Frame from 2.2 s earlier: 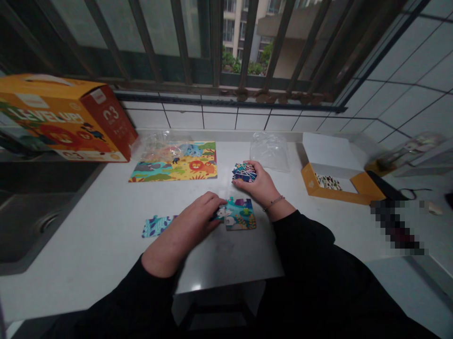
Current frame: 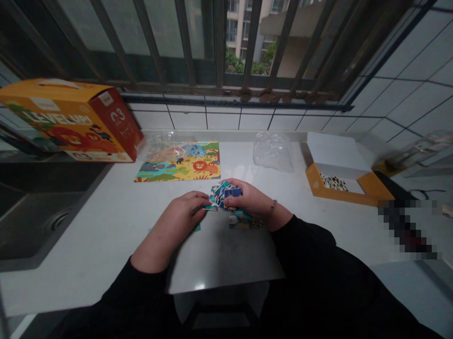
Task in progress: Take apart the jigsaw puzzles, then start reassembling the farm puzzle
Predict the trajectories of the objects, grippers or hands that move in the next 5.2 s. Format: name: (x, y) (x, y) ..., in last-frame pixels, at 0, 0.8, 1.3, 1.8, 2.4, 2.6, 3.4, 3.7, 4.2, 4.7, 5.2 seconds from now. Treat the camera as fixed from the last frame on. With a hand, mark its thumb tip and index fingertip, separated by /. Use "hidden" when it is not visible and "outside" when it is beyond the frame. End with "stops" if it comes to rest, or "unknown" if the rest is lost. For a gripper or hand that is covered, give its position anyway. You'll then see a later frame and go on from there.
stack of puzzle pieces: (226, 194) (226, 196) (227, 190) (222, 194) (239, 178) (240, 178) (241, 179) (239, 179) (226, 198) (221, 202) (225, 197)
strip of blue puzzle pieces: (161, 224) (161, 224) (161, 224) (161, 224) (174, 231) (180, 228) (206, 218) (209, 219) (208, 212) hidden hidden
left hand: (206, 208)/(212, 206) (208, 205)/(211, 204) (213, 200)/(211, 189) (214, 201)/(215, 192) (157, 245)/(159, 232) unknown
right hand: (222, 203)/(219, 187) (230, 195)/(218, 194) (228, 184)/(219, 185) (216, 206)/(217, 182) (234, 177)/(235, 171) (236, 175)/(236, 171) (237, 173)/(237, 172) (236, 175)/(235, 174) (226, 210)/(218, 190) (218, 222)/(213, 195) (221, 211)/(218, 186)

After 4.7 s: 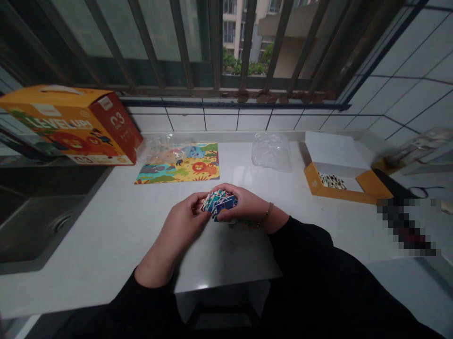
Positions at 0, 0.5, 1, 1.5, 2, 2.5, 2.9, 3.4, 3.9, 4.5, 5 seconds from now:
stack of puzzle pieces: (220, 202) (223, 197) (256, 172) (261, 175) (261, 174) (262, 174) (260, 176) (263, 172) stops
square section of ocean puzzle: (244, 224) (244, 224) (247, 213) (243, 200) (240, 191) (246, 192) (245, 195) (245, 194) (250, 194) (246, 185) (248, 190)
left hand: (208, 212)/(212, 196) (214, 199)/(207, 188) (244, 233)/(240, 198) (238, 201)/(235, 192) (237, 183)/(230, 183) (241, 186)/(236, 185) (239, 186)/(235, 183) (247, 200)/(243, 183) (249, 205)/(246, 210) (246, 205)/(241, 200) (249, 212)/(247, 205)
right hand: (217, 222)/(212, 195) (220, 211)/(216, 187) (259, 168)/(258, 162) (259, 172)/(258, 165) (263, 167)/(259, 164) (265, 166)/(261, 164) (263, 168)/(258, 166) (267, 163)/(260, 163) stops

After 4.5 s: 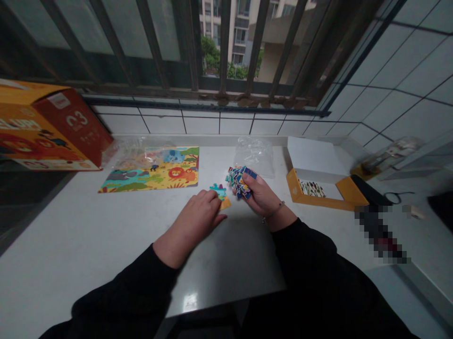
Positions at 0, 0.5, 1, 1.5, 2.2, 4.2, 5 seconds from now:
stack of puzzle pieces: (240, 182) (240, 181) (241, 181) (242, 179) (242, 180) (222, 197) (229, 194)
left hand: (224, 216)/(219, 210) (227, 224)/(225, 216) (228, 217)/(228, 219) (218, 192)/(215, 190) (217, 208)/(216, 197) (210, 172)/(218, 183) (215, 167)/(225, 175)
right hand: (241, 173)/(240, 171) (241, 174)/(240, 170) (243, 173)/(241, 169) (245, 171)/(242, 169) (245, 171)/(242, 168) (214, 217)/(219, 182) (218, 220)/(223, 175)

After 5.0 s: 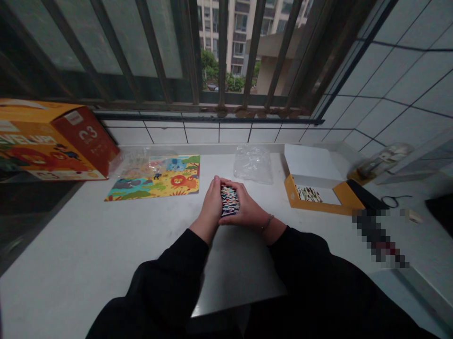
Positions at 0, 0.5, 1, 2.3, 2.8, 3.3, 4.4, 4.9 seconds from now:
stack of puzzle pieces: (229, 201) (232, 205) (255, 193) (258, 183) (251, 184) (251, 189) (242, 173) (257, 166)
clear plastic bag: (253, 164) (253, 164) (253, 164) (254, 172) (252, 186) (247, 187) (243, 176) (257, 170)
clear plastic bag: (139, 163) (139, 163) (139, 163) (139, 163) (139, 163) (139, 163) (139, 163) (127, 163)
left hand: (216, 175)/(226, 183) (219, 177)/(232, 182) (245, 177)/(246, 174) (257, 189)/(257, 187) (275, 212)/(280, 207) (242, 189)/(234, 178) (228, 182)/(230, 175) (163, 179)/(160, 171)
right hand: (219, 226)/(224, 182) (223, 227)/(223, 190) (247, 206)/(247, 182) (248, 190)/(251, 169) (244, 188)/(248, 170) (245, 201)/(249, 173) (233, 203)/(234, 197) (245, 184)/(243, 177)

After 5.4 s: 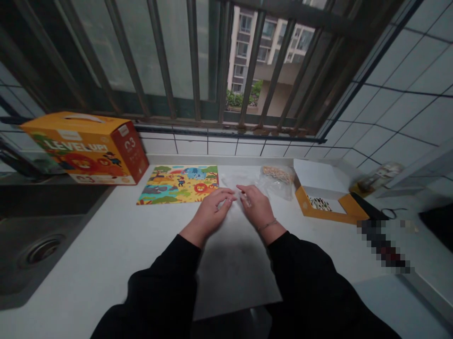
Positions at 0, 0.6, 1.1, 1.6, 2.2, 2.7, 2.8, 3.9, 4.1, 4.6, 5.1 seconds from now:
clear plastic bag: (238, 182) (281, 181) (277, 184) stops
safari animal jigsaw puzzle: (180, 185) (185, 186) (196, 199) (201, 201) (205, 210) (205, 212) (204, 212) (197, 208) (195, 208) (197, 209) (196, 202)
left hand: (229, 199)/(234, 201) (182, 205)/(179, 193) (177, 197)/(172, 198) (172, 187)/(168, 192) (179, 194)/(171, 190) (182, 193)/(177, 194) (182, 193)/(177, 194) (213, 200)/(210, 185) (217, 195)/(212, 182) (224, 192)/(216, 183) (231, 195)/(222, 179)
right hand: (243, 196)/(237, 185) (260, 191)/(275, 174) (231, 190)/(233, 186) (238, 188)/(241, 186) (235, 191)/(237, 197) unknown

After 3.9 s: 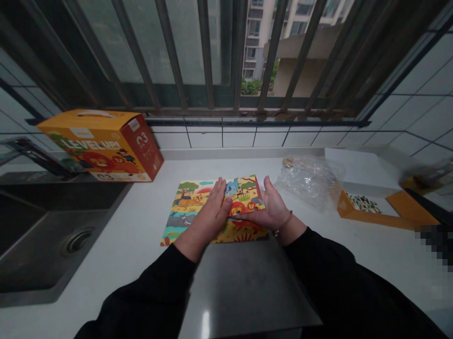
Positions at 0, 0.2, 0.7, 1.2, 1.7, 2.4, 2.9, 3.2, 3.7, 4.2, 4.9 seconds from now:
safari animal jigsaw puzzle: (214, 209) (213, 209) (216, 211) (214, 206) (213, 200) (223, 206) (239, 216) (239, 217) (243, 224) stops
green and blue puzzle pieces: hidden hidden hidden hidden hidden hidden (251, 187) (249, 188) (249, 182) (240, 186) (239, 194)
left hand: (232, 199)/(227, 181) (236, 193)/(229, 178) (243, 189)/(233, 178) (252, 193)/(241, 174) (266, 200)/(249, 171) (208, 191)/(200, 181) (213, 195)/(208, 196) (205, 187)/(202, 177) (207, 185)/(208, 182) (215, 179)/(217, 177) unknown
right hand: (265, 176)/(234, 185) (260, 178)/(231, 185) (242, 184)/(223, 182) (253, 181)/(225, 178) (262, 180)/(233, 176) (246, 187)/(245, 184) (260, 191)/(263, 187) (253, 196)/(255, 188) (254, 193)/(256, 182) (249, 188)/(246, 183) (242, 195)/(238, 187)

